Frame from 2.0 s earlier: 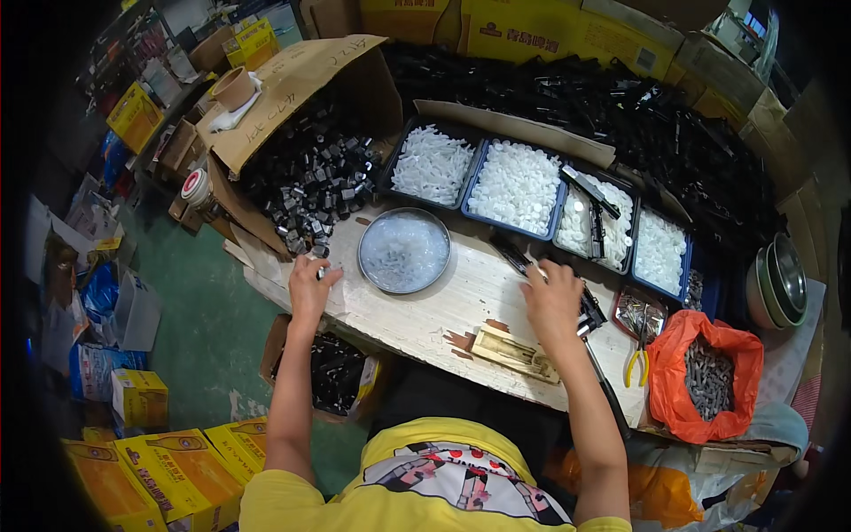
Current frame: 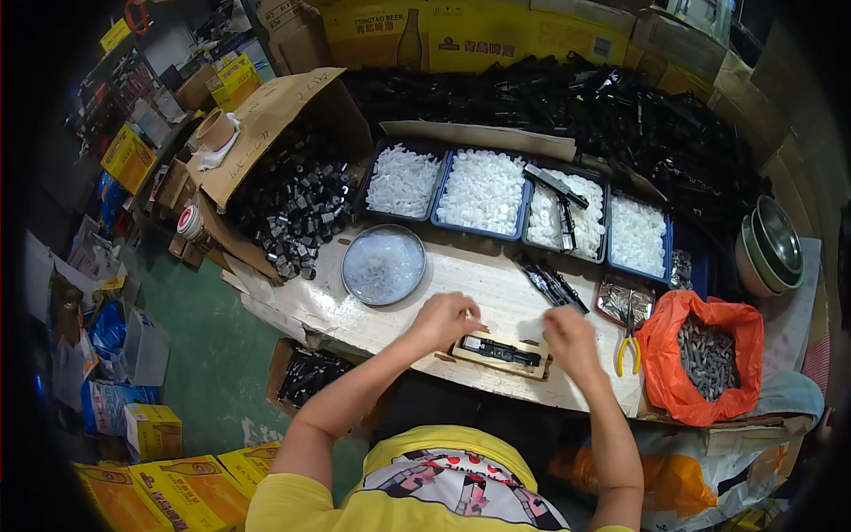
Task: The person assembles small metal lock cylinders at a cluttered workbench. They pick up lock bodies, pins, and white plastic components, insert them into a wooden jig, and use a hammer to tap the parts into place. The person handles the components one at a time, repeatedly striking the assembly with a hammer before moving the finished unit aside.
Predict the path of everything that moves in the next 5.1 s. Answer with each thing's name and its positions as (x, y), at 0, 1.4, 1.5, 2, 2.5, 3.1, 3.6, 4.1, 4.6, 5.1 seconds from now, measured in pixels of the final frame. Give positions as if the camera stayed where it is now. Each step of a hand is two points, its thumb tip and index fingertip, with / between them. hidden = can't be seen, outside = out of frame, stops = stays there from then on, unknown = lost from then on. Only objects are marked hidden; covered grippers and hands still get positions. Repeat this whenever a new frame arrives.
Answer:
small white plastic gear: hidden (506, 327) (506, 330) (498, 331) (487, 336) hidden hidden hidden hidden hidden
small white plastic gear: hidden hidden hidden hidden hidden hidden hidden hidden (535, 294) (504, 345)
thin metal pin: hidden (519, 323) (515, 325) (501, 330) (493, 340) hidden hidden hidden hidden hidden
thin metal pin: hidden hidden hidden hidden hidden hidden hidden hidden (550, 313) (511, 340)
left hand: (481, 320)/(476, 313) (501, 328)/(507, 312) (500, 332)/(507, 313) (495, 335)/(501, 318) (482, 341)/(487, 324) (485, 350)/(484, 337) (534, 238)/(530, 235) (531, 223)/(535, 218) (531, 292)/(536, 286) (499, 350)/(507, 340)
right hand: (549, 326)/(546, 323) (528, 319)/(527, 314) (523, 321)/(521, 314) (505, 329)/(506, 321) (500, 342)/(501, 339) (506, 347)/(503, 341) (614, 296)/(613, 290) (618, 293)/(618, 291) (560, 313)/(559, 311) (517, 337)/(518, 338)

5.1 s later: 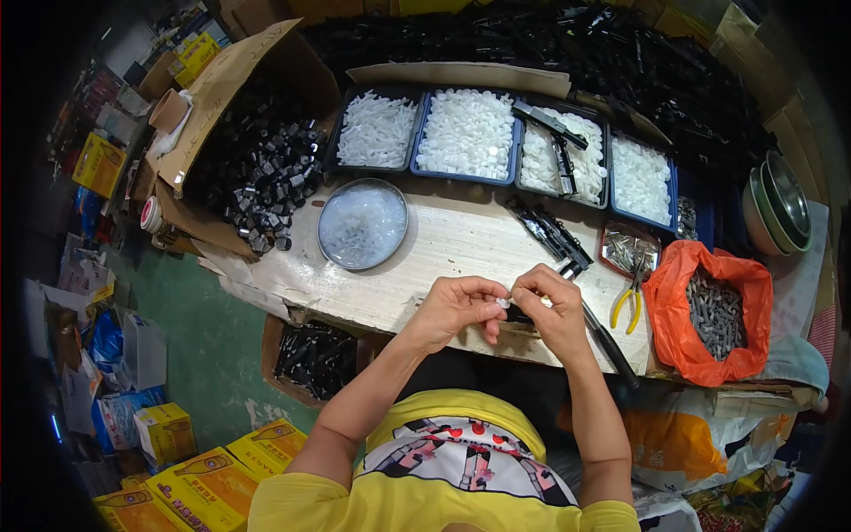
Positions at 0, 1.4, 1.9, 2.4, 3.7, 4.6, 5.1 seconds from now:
small white plastic gear: (503, 303) (492, 311) (481, 310) hidden hidden hidden hidden
small white plastic gear: hidden hidden hidden hidden (555, 289) (524, 282) (483, 307)
thin metal pin: hidden hidden hidden hidden (567, 279) (528, 282) hidden
left hand: (498, 309)/(506, 297) (480, 321)/(486, 301) (481, 323)/(486, 305) (579, 252)/(582, 240) (553, 291)/(560, 285) (507, 281)/(528, 276) (481, 310)/(484, 299)
right hand: (517, 294)/(518, 295) (521, 318)/(519, 309) (498, 323)/(497, 315) (595, 272)/(596, 263) (575, 276)/(580, 279) (531, 297)/(538, 286) (513, 317)/(514, 310)

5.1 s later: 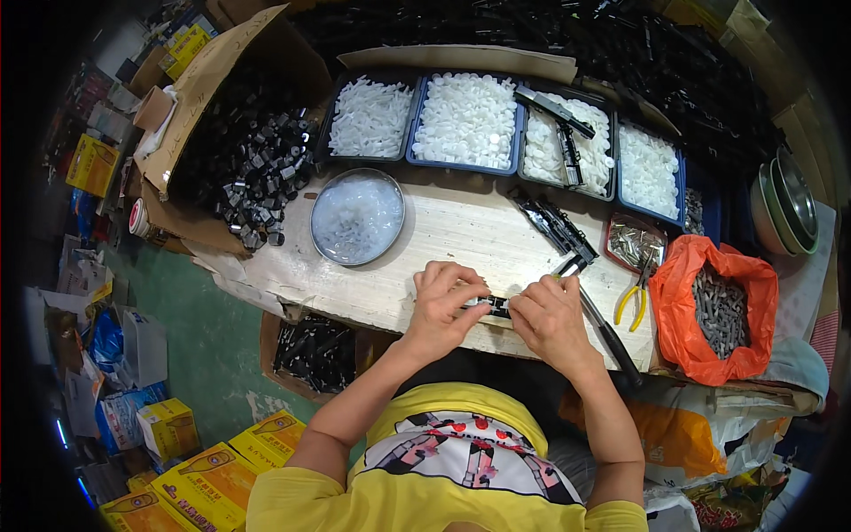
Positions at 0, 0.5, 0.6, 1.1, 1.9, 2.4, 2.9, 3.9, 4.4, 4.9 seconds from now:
small grey metal bar: hidden hidden hidden hidden hidden hidden (718, 284) (499, 300) (530, 311) (523, 312)
white plastic rod: hidden hidden hidden hidden hidden (333, 202) (339, 225) (476, 290) (504, 302) (503, 305)
left hand: (482, 307)/(485, 295) (491, 315)/(491, 308) (491, 315)/(493, 307) (503, 319)/(502, 310) (401, 92)/(401, 83) (336, 207)/(333, 195) (340, 232)/(339, 220) (464, 277)/(468, 278) (496, 313)/(499, 290) (499, 317)/(503, 294)
right hand: (515, 313)/(517, 306) (514, 314)/(513, 312) (530, 305)/(529, 301) (716, 317)/(730, 304) (714, 302)/(722, 297) (742, 307)/(740, 300) (712, 285)/(717, 270) (513, 308)/(499, 292) (550, 324)/(554, 310) (540, 323)/(541, 309)

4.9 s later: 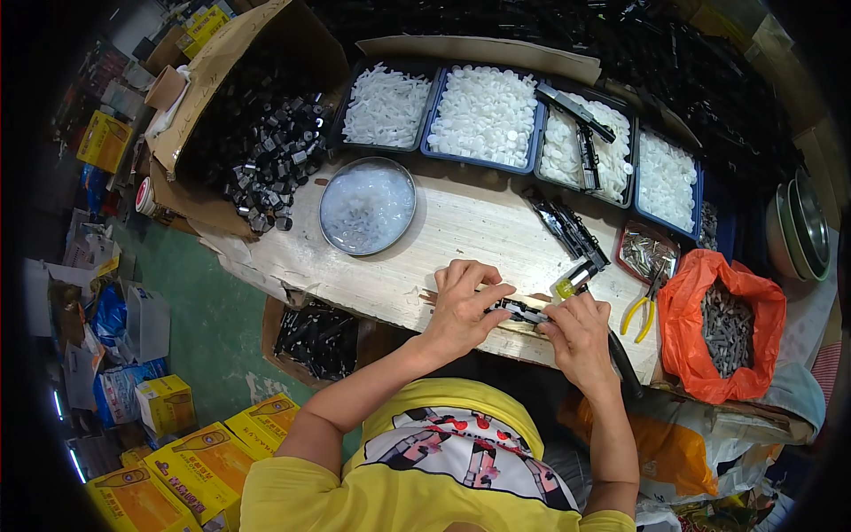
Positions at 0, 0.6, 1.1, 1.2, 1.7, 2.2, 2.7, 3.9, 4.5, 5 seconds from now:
yellow-faced hammer: (612, 336) (612, 336) (612, 336) (612, 336) (612, 336) (612, 336) (612, 336) (589, 345) (571, 362) (537, 322)
long black housing cover: hidden hidden hidden hidden hidden (595, 20) (530, 289) (517, 308) (515, 305) (498, 300)
left hand: (505, 317)/(511, 295) (499, 318)/(505, 314) (497, 319)/(502, 315) (498, 319)/(503, 315) (495, 328)/(504, 322) (494, 325)/(502, 319) (472, 320)/(468, 285) (466, 311)/(504, 309) (469, 312)/(506, 302) (469, 309)/(464, 260)
right hand: (545, 327)/(547, 313) (558, 334)/(547, 318) (556, 328)/(543, 320) (561, 293)/(553, 285) (636, 59)/(638, 54) (594, 35)/(598, 24) (525, 298)/(530, 272) (593, 347)/(595, 332) (570, 360)/(572, 350) (534, 315)/(542, 316)

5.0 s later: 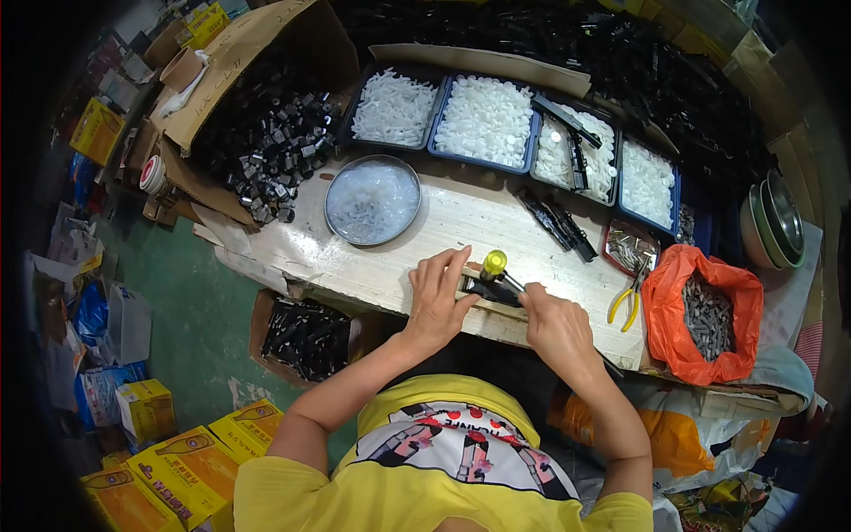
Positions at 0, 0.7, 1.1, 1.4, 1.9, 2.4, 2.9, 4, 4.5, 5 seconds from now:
yellow-faced hammer: (537, 303) (595, 321) stops
yellow-handled pliers: (630, 293) (630, 293) (637, 302) (551, 321) (511, 328) (498, 341) (635, 298) (641, 305) stops
long black housing base: (496, 294) (496, 294) (478, 278) (463, 304) (450, 311) (438, 342) hidden hidden hidden hidden
long black housing cover: (496, 290) (518, 303) (482, 277) (466, 300) (453, 307) (439, 340) hidden hidden hidden hidden
long black housing base: (570, 230) (570, 230) (570, 230) (570, 230) (570, 230) (570, 230) (570, 230) (557, 210) (563, 215) (491, 292)
small shiny square cap: hidden hidden hidden hidden hidden hidden hidden (317, 255) (405, 273) (430, 282)
left hand: (467, 300)/(467, 250) (498, 312)/(518, 283) (487, 259)/(492, 240) (479, 299)/(484, 273) (475, 309)/(480, 291) (454, 320)/(466, 329) (349, 343)/(340, 330) (322, 266)/(315, 249) (406, 283)/(403, 264) (430, 298)/(429, 278)
right hand: (531, 300)/(538, 302) (591, 318)/(597, 311) (626, 309)/(634, 311) (544, 336)/(555, 330) (508, 352)/(519, 337) (503, 367)/(512, 349) (624, 309)/(635, 308) (558, 239)/(553, 231) (582, 244)/(581, 240) (509, 311)/(498, 297)

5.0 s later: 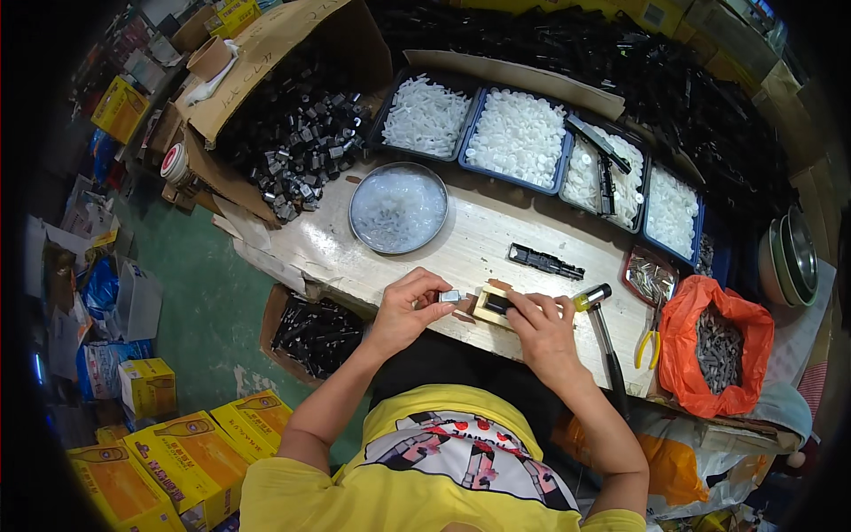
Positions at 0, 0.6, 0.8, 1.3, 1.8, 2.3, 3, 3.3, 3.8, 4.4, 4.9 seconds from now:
long black housing base: (509, 310) (513, 312) (511, 311) (517, 312) (519, 314) (542, 317) stops
small shiny square cap: (449, 297) (471, 294) (478, 298) (494, 304) (493, 303) (493, 305) (493, 305) (493, 305) (493, 305) hidden hidden
small white plastic gear: hidden hidden hidden hidden hidden hidden (504, 144) (529, 192) (522, 213) (525, 308) (523, 303)
left hand: (448, 311)/(449, 292) (471, 305)/(472, 290) (477, 308)/(478, 291) (493, 306)/(491, 298) (486, 301)/(486, 297) (522, 186)/(511, 172) (511, 136)/(507, 134) (524, 189)/(522, 184) (521, 219)/(523, 209) (522, 315)/(530, 290) (515, 311)/(522, 295)
right hand: (525, 329)/(515, 315) (513, 331)/(509, 303) (499, 339)/(506, 296) (504, 338)/(514, 291) (506, 327)/(515, 290) (643, 274)/(646, 268) (645, 271)/(645, 268) (618, 274)/(620, 272) (583, 285)/(581, 280) (543, 305)/(544, 304) (531, 310)/(536, 303)

